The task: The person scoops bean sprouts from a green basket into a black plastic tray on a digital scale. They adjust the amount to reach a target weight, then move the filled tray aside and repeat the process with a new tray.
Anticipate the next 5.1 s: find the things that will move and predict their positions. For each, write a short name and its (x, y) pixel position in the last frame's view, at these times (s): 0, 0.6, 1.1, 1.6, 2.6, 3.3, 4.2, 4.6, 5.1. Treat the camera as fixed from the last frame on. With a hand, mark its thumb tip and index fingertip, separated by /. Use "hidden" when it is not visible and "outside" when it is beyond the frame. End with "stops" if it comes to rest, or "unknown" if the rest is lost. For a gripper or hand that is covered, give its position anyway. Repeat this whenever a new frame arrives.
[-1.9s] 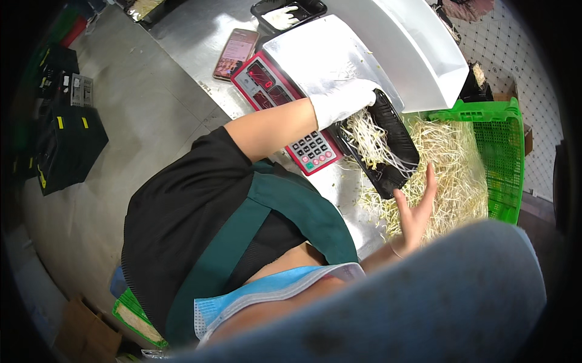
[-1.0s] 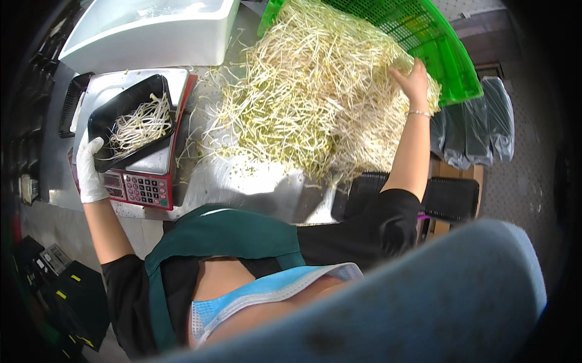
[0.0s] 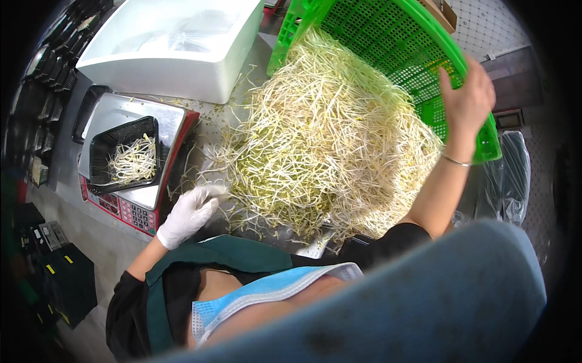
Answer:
green plastic basket: (396, 59) (477, 167) (428, 77) (429, 99) (434, 138) (424, 111) (391, 105) stops
pile of bean sprouts: (327, 141) (327, 141) (327, 141) (301, 168) (325, 175) (327, 164) (310, 179) stops
bunch of bean sprouts: hidden hidden hidden hidden hidden hidden (273, 192) (272, 182) (286, 165)
left hand: (215, 204)/(221, 196) (396, 33)/(398, 19) (333, 101)/(363, 75) (321, 67)/(382, 49) (397, 50)/(390, 24) (380, 37)/(413, 6) (236, 189)/(262, 165) (248, 200)/(256, 160) (253, 168)/(264, 138)
right hand: (445, 65)/(463, 54) (468, 179)/(480, 165) (358, 63)/(363, 62) (328, 81)/(340, 86) (237, 154)/(263, 128) (230, 190)/(244, 157) (303, 223)/(313, 185) (284, 203)/(312, 169) (305, 194)/(322, 167)

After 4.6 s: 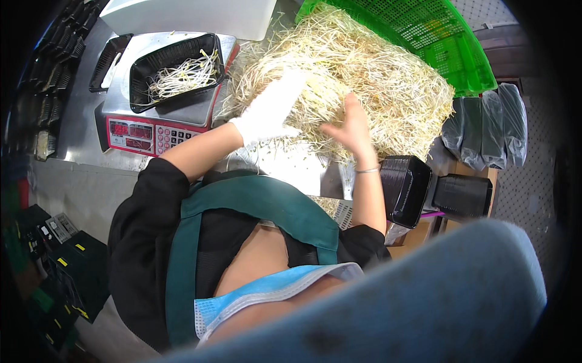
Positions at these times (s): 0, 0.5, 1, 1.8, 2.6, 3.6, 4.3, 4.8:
pile of bean sprouts: (359, 82) (359, 82) (359, 82) (359, 82) (359, 82) (332, 92) (343, 81) (343, 81)
bunch of bean sprouts: (316, 102) (330, 84) (311, 109) (291, 143) (301, 119) (279, 140) (355, 81) (302, 117)
left hand: (295, 119)/(307, 77) (303, 84)/(310, 61) (278, 102)/(283, 89) (279, 130)/(286, 97) (276, 118)/(282, 97) (256, 134)/(256, 125) (302, 161)/(314, 143) (142, 90)/(134, 58)
right hand: (325, 124)/(348, 92) (347, 110)/(360, 87) (347, 122)/(347, 108) (287, 121)/(304, 107) (317, 133)/(327, 103) (263, 143)/(287, 104) (347, 91)/(366, 65) (297, 116)/(309, 91)

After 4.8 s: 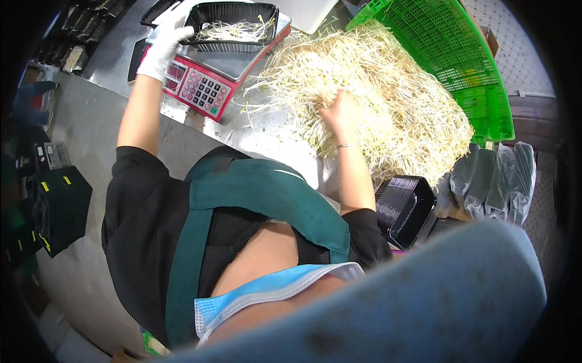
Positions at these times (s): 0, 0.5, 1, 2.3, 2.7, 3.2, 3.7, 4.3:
black plastic tray: (230, 25) (308, 68) (236, 43) (237, 44) (248, 49) (241, 49) (210, 55) (238, 47)
bunch of bean sprouts: (327, 113) (323, 44) (255, 31) (238, 39) (251, 41) (248, 48) (214, 46) (236, 38)
left hand: (194, 30)/(199, 2) (299, 66)/(296, 29) (247, 18)/outside (218, 53)/(235, 2) (251, 45)/(256, 10) (244, 54)/(255, 22) (204, 52)/(215, 15) (227, 46)/(234, 6)
right hand: (323, 111)/(341, 92) (314, 45)/(316, 38) (219, 54)/(230, 19) (322, 109)/(345, 84) (246, 70)/(259, 23) (328, 69)/(327, 59) (263, 46)/(269, 29) (286, 38)/(289, 37)

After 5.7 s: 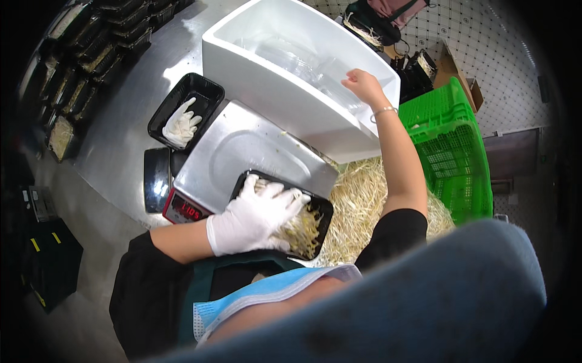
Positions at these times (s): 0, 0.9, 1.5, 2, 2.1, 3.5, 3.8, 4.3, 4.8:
black plastic tray: (281, 215) (286, 205) (284, 204) (284, 204) (284, 204) (274, 203) (279, 202) (127, 168) (61, 126)
clear plastic lid: hidden (352, 75) (325, 282) (325, 285) (335, 272) (274, 197) (278, 196) (128, 161) (58, 122)
clear plastic lid: hidden hidden (321, 279) (113, 217) (97, 177) hidden hidden hidden hidden
bunch of bean sprouts: (293, 222) (298, 217) (280, 210) (280, 210) (280, 210) (272, 196) (276, 194) (135, 156) (60, 118)
left hand: (287, 245)/(305, 197) (294, 235)/(314, 187) (290, 266)/(311, 255) (87, 213)/(86, 184) (97, 186)/(92, 174) (254, 167)/(256, 164) (240, 199)/(247, 202) (109, 186)/(113, 186) (57, 140)/(61, 137)
right hand: (342, 82)/(348, 76) (380, 76)/(385, 76) (350, 272)/(372, 249) (357, 287)/(362, 280) (360, 280)/(364, 271) (305, 191)/(326, 172) (311, 189)/(329, 173) (324, 238)/(324, 229) (396, 264)/(399, 263)

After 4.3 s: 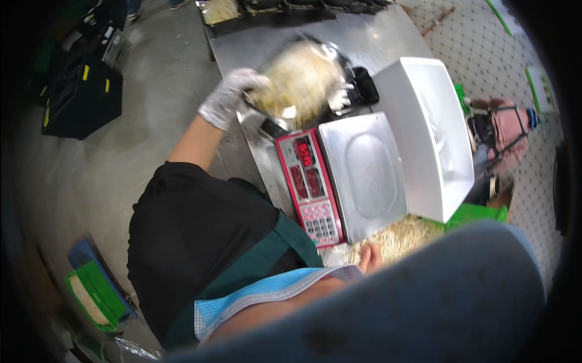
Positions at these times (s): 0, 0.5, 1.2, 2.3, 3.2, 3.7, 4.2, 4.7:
black plastic tray: (298, 83) (223, 4) hidden hidden hidden hidden hidden hidden
black plastic tray: hidden hidden (374, 255) (390, 192) stops
clear plastic lid: (298, 80) outside hidden hidden hidden hidden hidden hidden
bunch of bean sprouts: (296, 82) outside hidden hidden hidden hidden hidden hidden
bunch of bean sprouts: hidden hidden hidden (365, 263) (349, 277) (362, 267) (375, 271) (403, 273)
left hand: (262, 80)/(263, 84) (209, 10)/(212, 12) (370, 239)/(380, 207) (349, 255)/(382, 245) (338, 268)/(355, 272) (350, 263)/(374, 238) (361, 267)/(382, 250) (358, 258)/(373, 260)
right hand: (368, 248)/(371, 242) (382, 313)/(383, 314) (347, 267)/(352, 262) (356, 277)/(381, 264) (366, 272)/(383, 264) (347, 280)/(372, 265) (369, 278)/(393, 278) (387, 286)/(405, 283)

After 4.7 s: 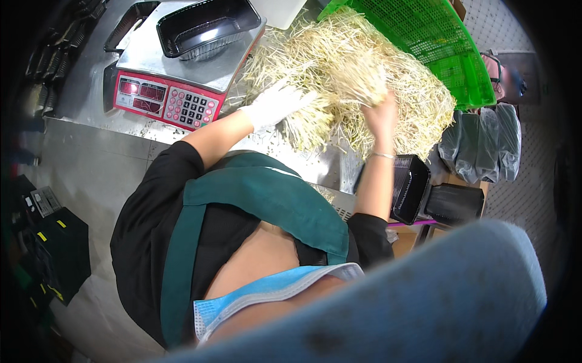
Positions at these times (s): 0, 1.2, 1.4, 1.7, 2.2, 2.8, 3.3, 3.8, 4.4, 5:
black plastic tray: (208, 25) (215, 26) (223, 27) (242, 23) (259, 46) (240, 55) (239, 58) (242, 65) (235, 61) (250, 61)
bunch of bean sprouts: (356, 80) (310, 100) (314, 104) (342, 93) (254, 33) (241, 49) (249, 55) (258, 63) (231, 50) (247, 58)
left hand: (291, 107)/(310, 95) (174, 39)/(151, 22) (192, 44)/(185, 25) (204, 31)/(208, 5) (248, 51)/(242, 18) (241, 64)/(241, 16) (237, 71)/(239, 22) (236, 78)/(245, 33) (200, 59)/(228, 9) (245, 77)/(253, 36)
right hand: (355, 106)/(373, 89) (303, 107)/(330, 98) (304, 111)/(327, 98) (329, 103)/(349, 85) (248, 44)/(261, 19) (263, 67)/(260, 31) (277, 70)/(288, 42) (297, 73)/(294, 67) (324, 120)/(335, 109) (244, 61)/(267, 50)

